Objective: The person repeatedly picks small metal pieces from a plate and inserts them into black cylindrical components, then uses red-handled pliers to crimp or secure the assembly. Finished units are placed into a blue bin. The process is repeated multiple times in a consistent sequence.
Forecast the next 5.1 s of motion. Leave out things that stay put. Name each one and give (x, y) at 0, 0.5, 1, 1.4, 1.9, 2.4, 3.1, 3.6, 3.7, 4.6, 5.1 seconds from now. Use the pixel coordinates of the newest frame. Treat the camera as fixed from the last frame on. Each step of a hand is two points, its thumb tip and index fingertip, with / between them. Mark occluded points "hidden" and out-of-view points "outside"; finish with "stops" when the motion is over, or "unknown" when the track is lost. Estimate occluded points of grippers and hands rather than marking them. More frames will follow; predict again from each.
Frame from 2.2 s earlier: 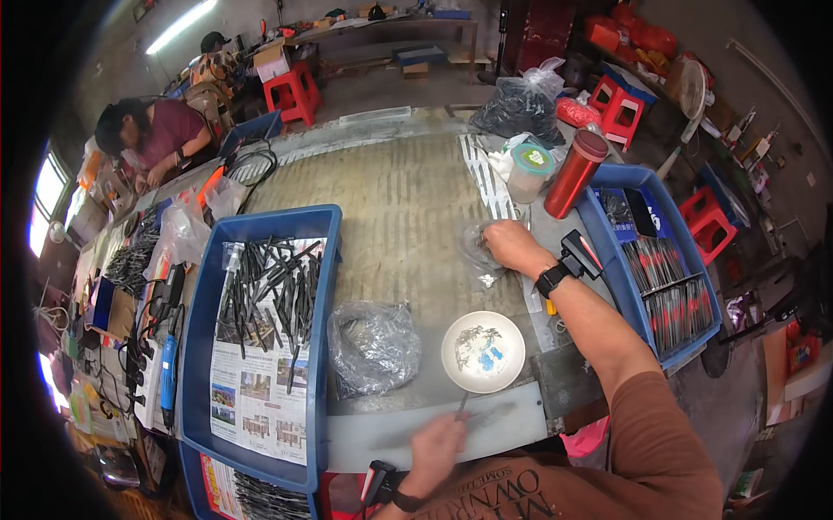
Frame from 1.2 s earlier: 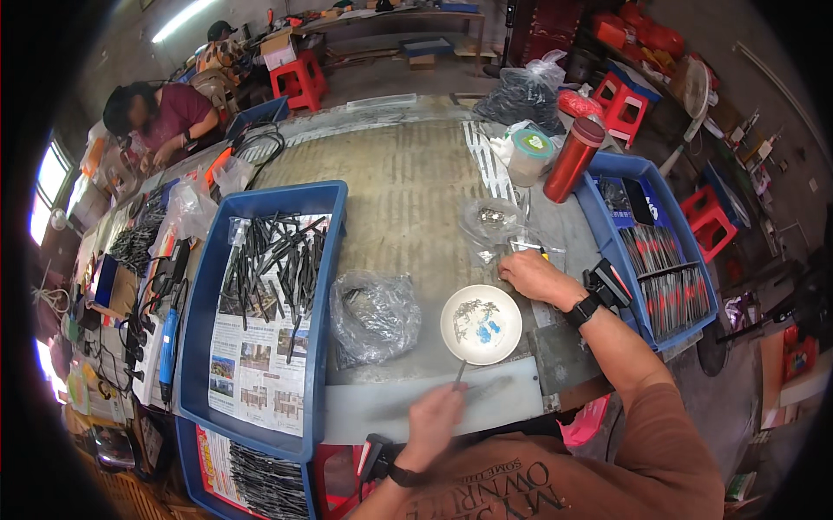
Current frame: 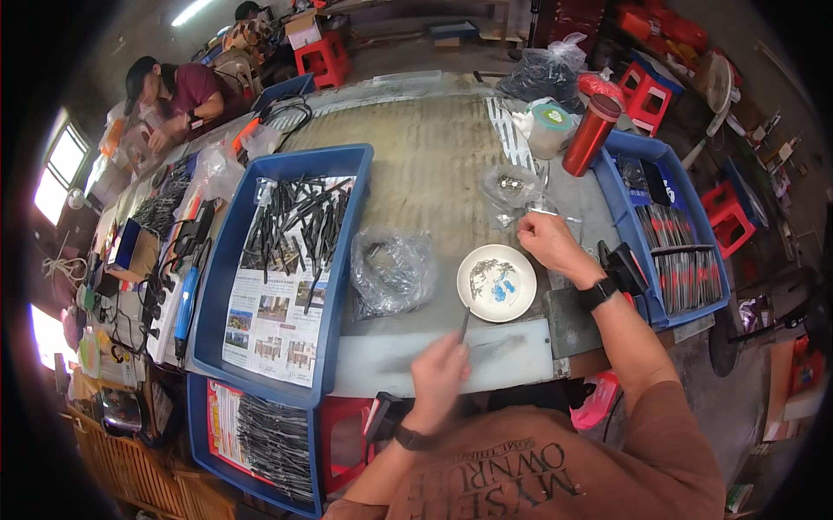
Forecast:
black cylindrical component: (463, 326) (470, 322) (485, 326) (487, 325) (487, 325) (486, 325) (491, 328) stops
thin metal pin: hidden (484, 320) hidden hidden hidden hidden hidden hidden (501, 325) hidden hidden
left hand: (464, 348)/(464, 333) (466, 348)/(465, 325) (478, 353)/(477, 331) (481, 351)/(479, 330) (481, 350)/(480, 329) (480, 351)/(480, 329) (484, 354)/(483, 333) (484, 356)/(484, 334) (483, 357)/(482, 335) (485, 354)/(484, 332) (489, 352)/(486, 331)
right hand: (522, 232)/(524, 232) (494, 330)/(492, 324) (492, 335)/(485, 331) (494, 331)/(485, 333) (492, 335)/(486, 335) (488, 337)/(485, 336) (496, 324)/(496, 329) (501, 320)/(499, 325) (501, 318)/(501, 320) (491, 339)/(492, 334) (493, 334)/(498, 336)

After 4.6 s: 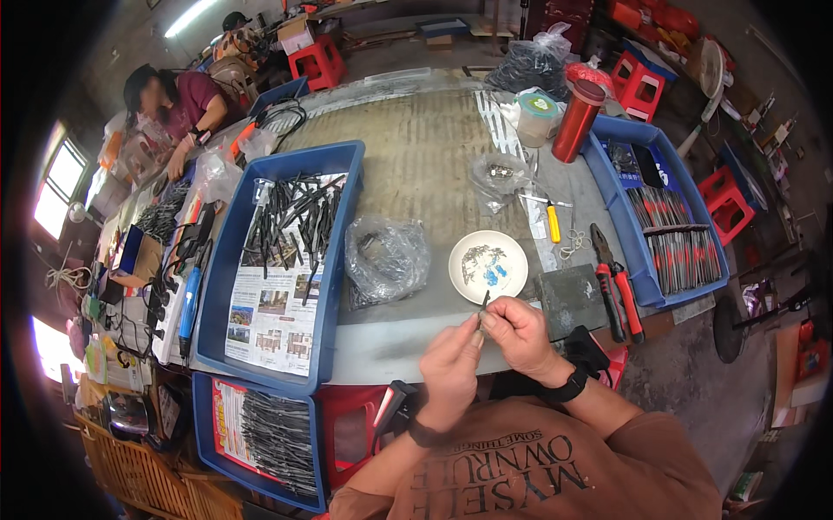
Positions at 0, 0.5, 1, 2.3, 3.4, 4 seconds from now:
black cylindrical component: (483, 309) (486, 307) (498, 310) (561, 303) (577, 274) (586, 277)
red-handled pliers: (612, 281) (612, 281) (612, 281) (612, 281) (634, 272) (622, 280)
left hand: (477, 337)/(475, 315) (481, 335)/(478, 313) (486, 335)/(486, 314) (548, 323)/(554, 304) (569, 288)/(572, 280) (580, 286)/(582, 275)
right hand: (483, 322)/(484, 317) (484, 316)/(489, 319) (494, 319)/(497, 319) (584, 304)/(582, 301) (641, 334)/(651, 280) (642, 347)/(658, 288)

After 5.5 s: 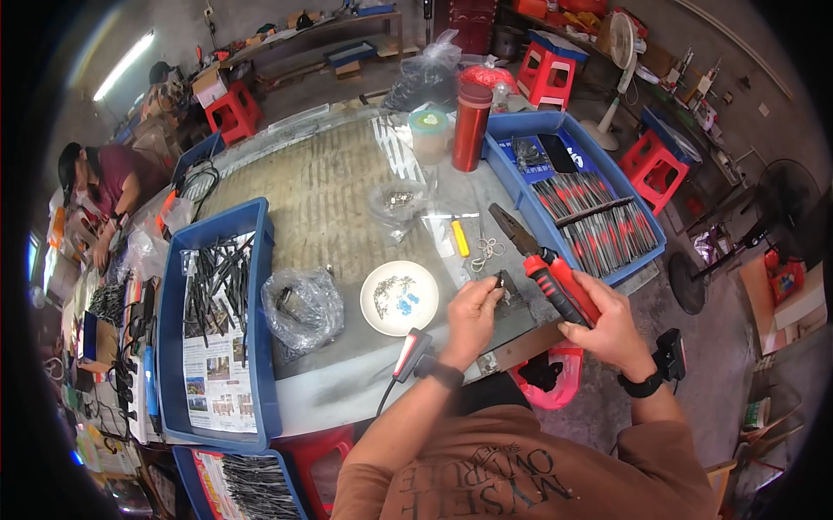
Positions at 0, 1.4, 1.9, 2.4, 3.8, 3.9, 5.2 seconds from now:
black cylindrical component: (501, 282) (444, 336) (426, 334) (262, 449) hidden hidden hidden
thin metal pin: hidden hidden hidden (395, 363) hidden hidden (379, 375)
left hand: (497, 294)/(497, 283) (443, 354)/(442, 334) (418, 363)/(411, 341) (268, 458)/(263, 449) (220, 495)/(221, 495) (212, 489)/(212, 489) (287, 384)/(284, 386)
right hand: (568, 328)/(577, 272) (449, 340)/(452, 336) (437, 341)/(436, 342) (413, 354)/(416, 358) (408, 363)/(411, 363) (407, 364)/(410, 364) (393, 376)/(393, 375)

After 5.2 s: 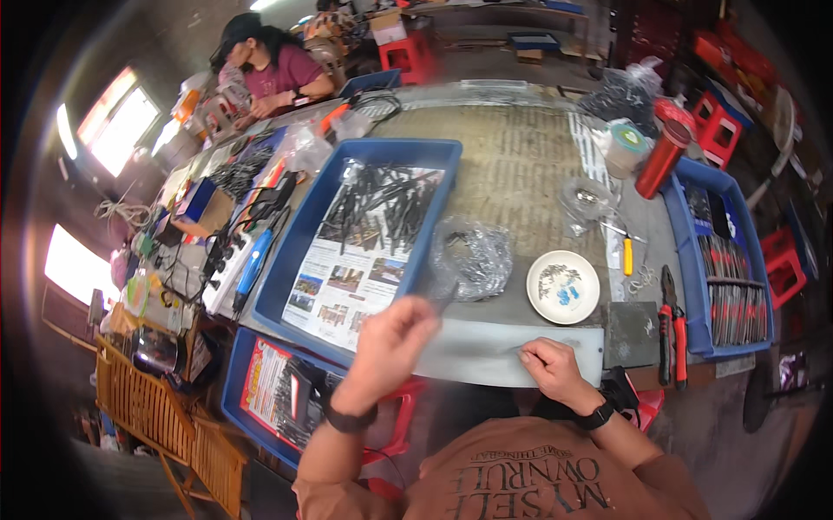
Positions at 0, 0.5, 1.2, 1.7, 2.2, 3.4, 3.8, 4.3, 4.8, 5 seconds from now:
black cylindrical component: (444, 303) (536, 362) (524, 331) (526, 333) hidden (543, 330) stops
left hand: (432, 321)/(426, 321) (531, 372)/(530, 362) (519, 340)/(521, 338) (519, 342)/(521, 340) unknown
right hand: (524, 355)/(524, 354) (541, 356)/(537, 348) (570, 309)/(562, 306) (585, 305)/(586, 308) (579, 307)/(578, 308) (555, 332)/(554, 329) stops

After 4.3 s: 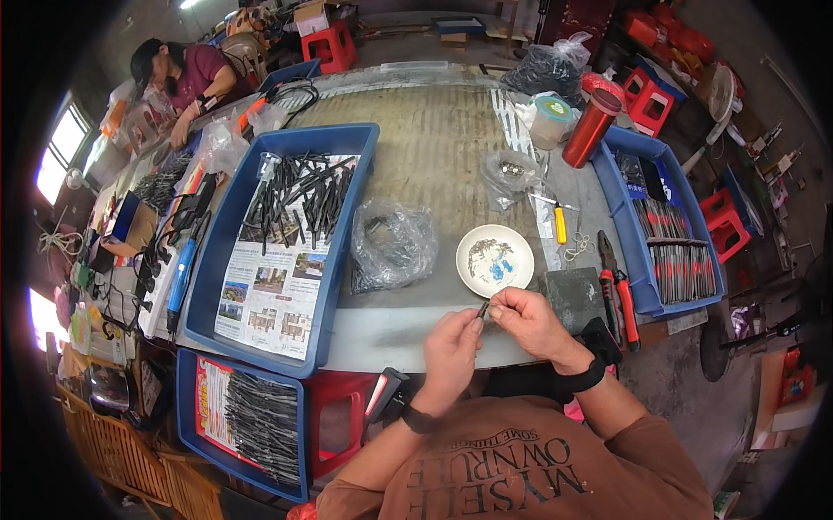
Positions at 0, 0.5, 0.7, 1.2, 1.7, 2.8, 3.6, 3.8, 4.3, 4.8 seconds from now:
black cylindrical component: (483, 311) (483, 313) (482, 314) (482, 317) (480, 314) (450, 309) (452, 309) (452, 309) (449, 310) (440, 304)
small metal clip: hidden hidden hidden hidden hidden hidden hidden hidden (411, 238) (456, 299)
left hand: (478, 322)/(480, 314) (481, 324)/(482, 316) (479, 325)/(481, 316) (480, 329)/(482, 320) (477, 327)/(480, 318) (448, 321)/(452, 310) (449, 320)/(454, 311) (449, 321)/(454, 311) (447, 321)/(451, 311) (442, 315)/(444, 306)
right hand: (493, 310)/(490, 315) (493, 312)/(491, 308) (493, 313)/(493, 309) (490, 311)/(488, 310) (490, 306)/(487, 306) (417, 248)/(418, 248) (412, 253)/(416, 249) (414, 256)/(417, 251) (409, 240)/(412, 240) (465, 299)/(457, 300)

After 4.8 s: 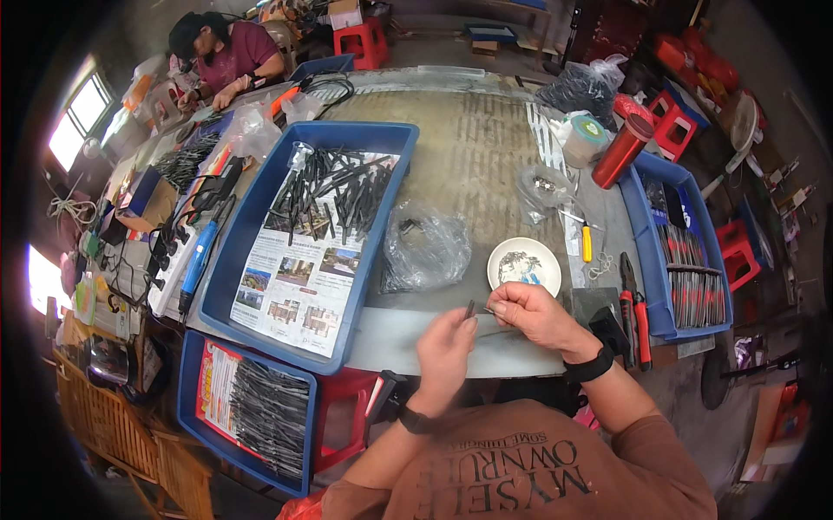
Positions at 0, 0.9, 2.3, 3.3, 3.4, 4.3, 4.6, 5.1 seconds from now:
black cylindrical component: (469, 311) (484, 322) (507, 339) (507, 336) (506, 336) (514, 326) (498, 312) (491, 315)
small metal clip: (485, 308) (502, 331) (518, 331) (516, 329) (515, 329) (525, 316) hidden hidden
left hand: (471, 322)/(472, 313) (490, 330)/(489, 330) (502, 351)/(502, 345) (500, 346)/(503, 344) (500, 347)/(503, 344) (507, 338)/(508, 335) (490, 327)/(491, 328) (483, 331)/(484, 333)
right hand: (495, 308)/(486, 308) (509, 335)/(508, 327) (527, 324)/(528, 324) (524, 325)/(521, 321) (524, 325)/(521, 320) (537, 308)/(532, 301) (566, 272)/(563, 265) (566, 183)/(563, 184)

